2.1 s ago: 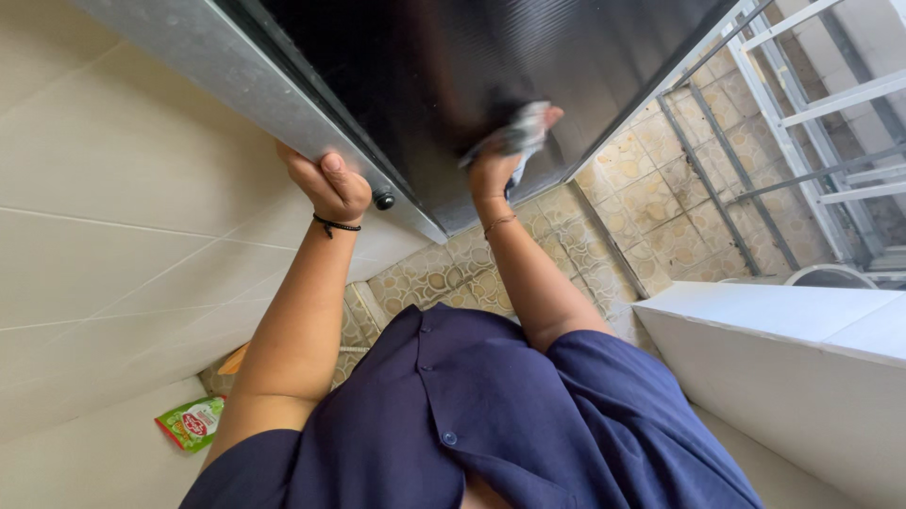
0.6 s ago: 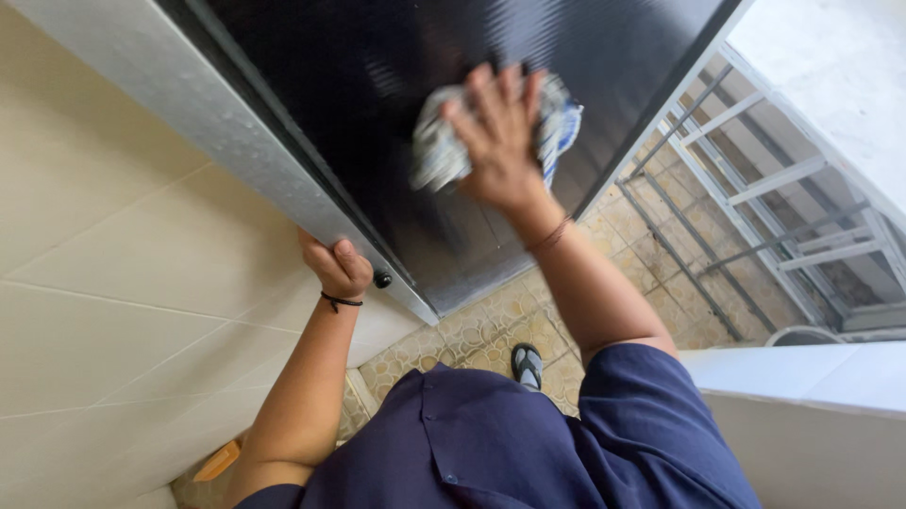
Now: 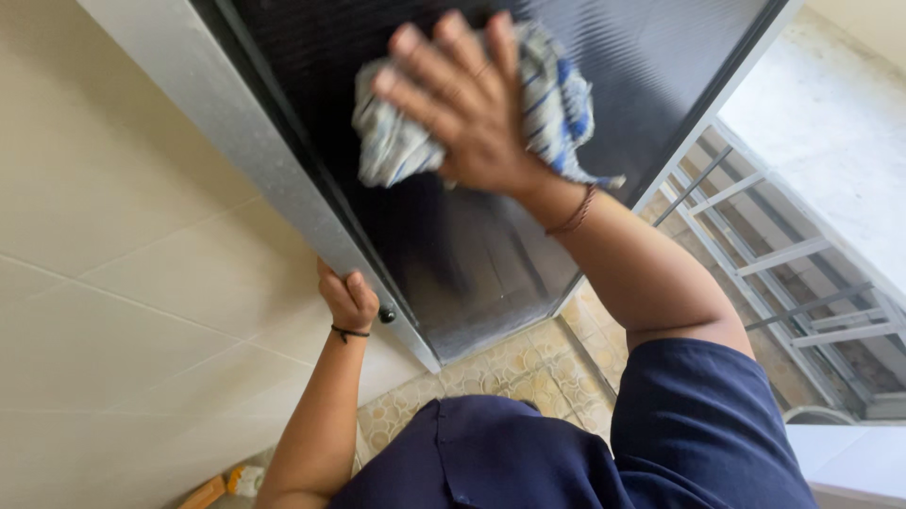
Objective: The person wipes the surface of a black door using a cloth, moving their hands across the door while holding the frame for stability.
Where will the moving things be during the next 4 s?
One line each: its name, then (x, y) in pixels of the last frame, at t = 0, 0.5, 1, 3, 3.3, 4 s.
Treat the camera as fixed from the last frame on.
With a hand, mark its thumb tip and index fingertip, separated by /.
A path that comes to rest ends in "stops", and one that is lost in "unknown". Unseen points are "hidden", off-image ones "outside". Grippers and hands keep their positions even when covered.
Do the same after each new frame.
blue and white striped cloth: (474, 110) outside hidden outside outside (663, 39)
left hand: (357, 275)/(333, 237) (360, 267)/(341, 241) (363, 268)/(337, 246) outside unknown
right hand: (417, 121)/(406, 67) outside unknown

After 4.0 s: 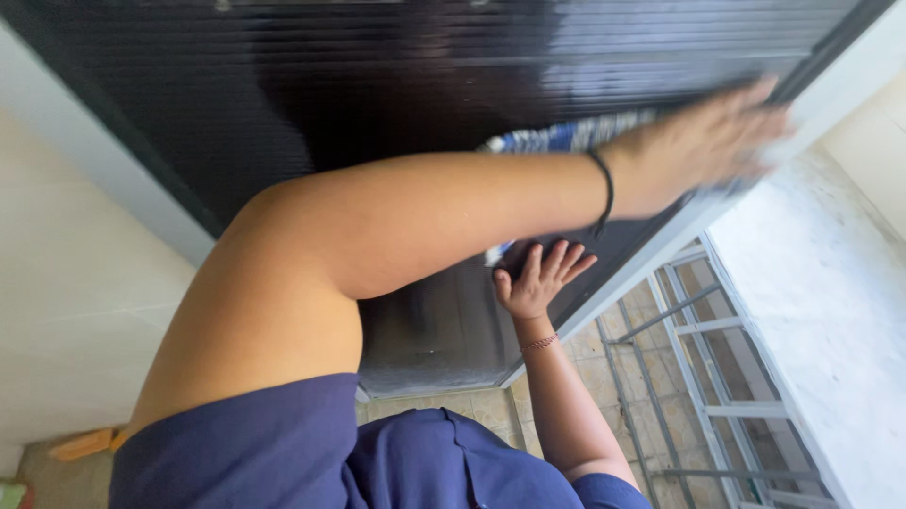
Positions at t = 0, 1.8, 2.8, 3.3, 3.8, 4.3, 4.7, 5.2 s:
blue and white striped cloth: (595, 144) (364, 136) (344, 254) (383, 264) (394, 265) (485, 313) (594, 254) (322, 236)
left hand: (688, 172)/(777, 160) (456, 49)/(496, 10) (357, 228)/(338, 201) (389, 235)/(396, 216) (396, 255)/(386, 218) (451, 362)/(479, 279) (203, 284)/(93, 262) (193, 240)/(221, 224)
right hand: (499, 272)/(538, 244) (498, 278)/(538, 250) (493, 272)/(534, 243) (491, 272)/(533, 243) (492, 283)/(531, 254) (477, 334)/(519, 285) (625, 268)/(691, 266) (258, 228)/(203, 215)

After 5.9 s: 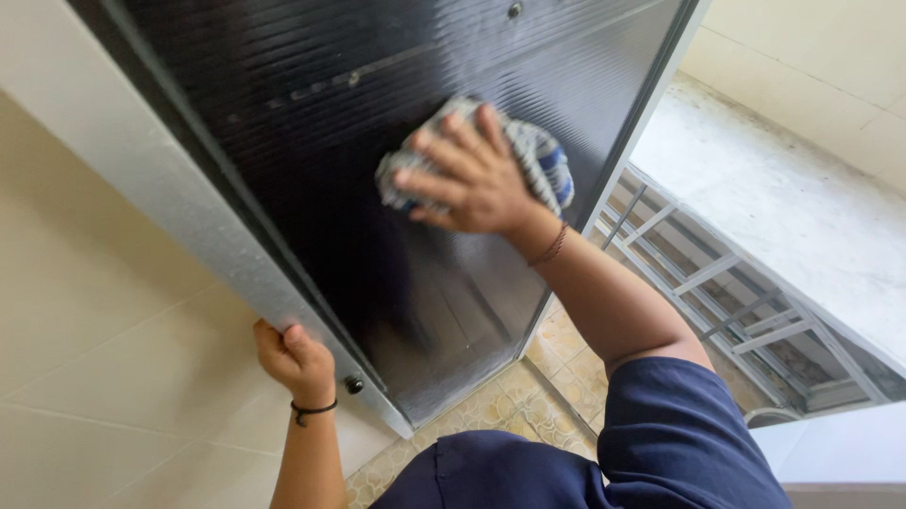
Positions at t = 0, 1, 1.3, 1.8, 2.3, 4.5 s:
blue and white striped cloth: (478, 163) (722, 6) (640, 125) (445, 308) (545, 203) (638, 98)
left hand: (295, 331)/(291, 314) (291, 339)/(280, 325) (307, 344)/(271, 323) (335, 313)/(300, 296) (327, 327)/(293, 305) (337, 319)/(306, 303)
right hand: (415, 202)/(410, 154) outside (609, 127)/(657, 80) (395, 324)/(400, 299) (535, 185)/(581, 163) (642, 42)/(689, 15)

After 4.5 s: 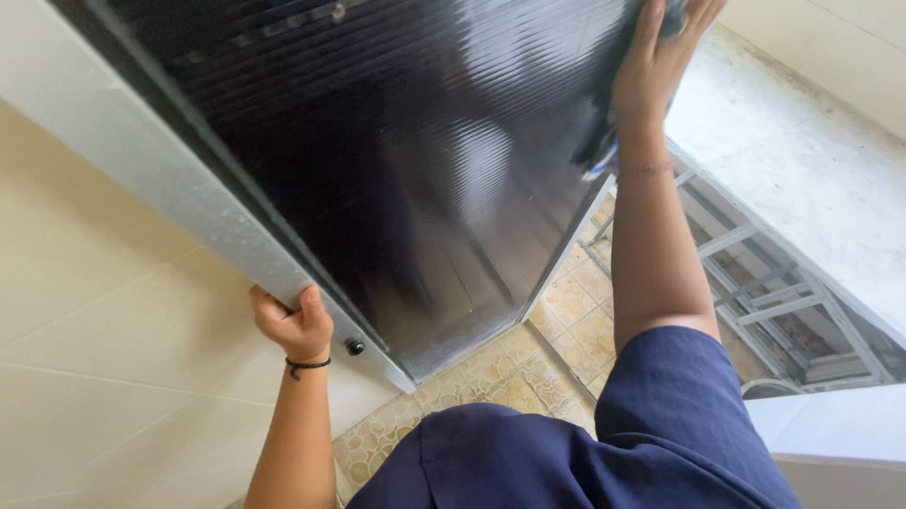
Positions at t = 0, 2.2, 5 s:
blue and white striped cloth: (644, 71) (713, 21) (690, 49)
left hand: (312, 289)/(283, 271) (304, 311)/(266, 294) (323, 296)/(287, 274)
right hand: (654, 8)/outside outside outside

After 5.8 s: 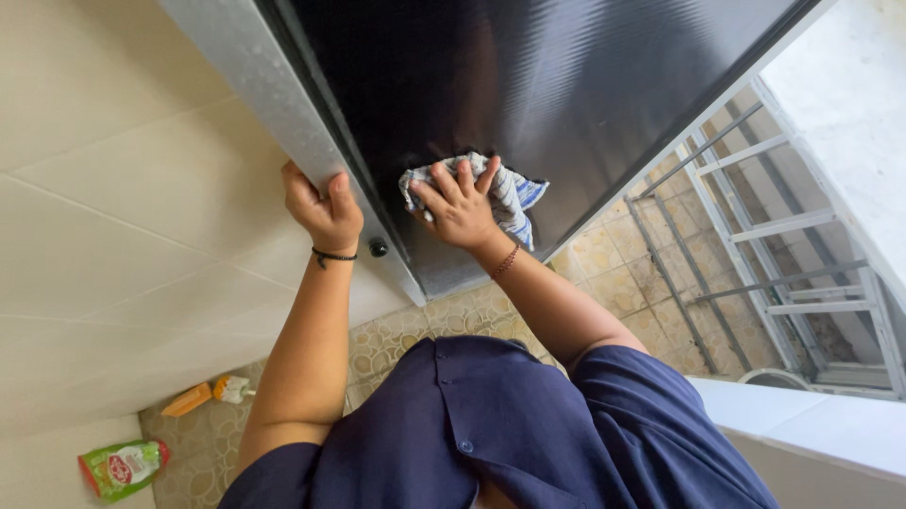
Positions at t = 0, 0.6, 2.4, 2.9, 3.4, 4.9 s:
blue and white striped cloth: (478, 195) (445, 193) hidden outside outside (536, 181)
left hand: (340, 177)/(314, 150) (335, 173)/(314, 146) (314, 182)/(320, 153) (326, 177)/(327, 147) (346, 176)/(325, 144) (449, 276)/(396, 256)
right hand: (423, 198)/(428, 170) (400, 203)/(408, 168) unknown

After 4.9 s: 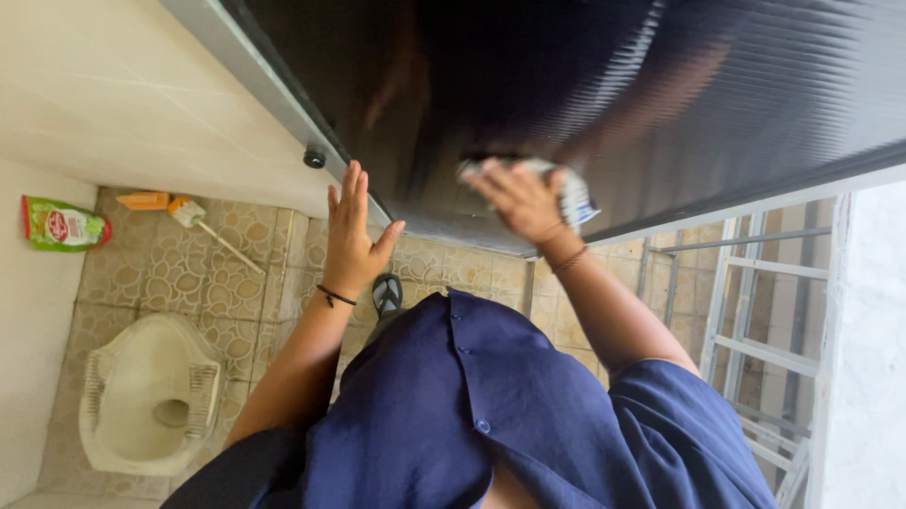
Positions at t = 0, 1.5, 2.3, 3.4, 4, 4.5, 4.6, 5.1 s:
blue and white striped cloth: (538, 188) (378, 71) (377, 102) outside (376, 4) (445, 92) (346, 34) (407, 181)
left hand: (400, 223)/(358, 172) (352, 27)/outside (404, 89)/(347, 37) outside outside (476, 101)/(481, 47) (359, 19)/outside (411, 177)/(386, 148)
right hand: (503, 176)/(474, 166) (679, 209)/(765, 125) (708, 143)/(827, 108) (711, 149)/(828, 119) (713, 145)/(829, 111) (708, 145)/(822, 112) (712, 144)/(826, 115) (712, 148)/(828, 121)

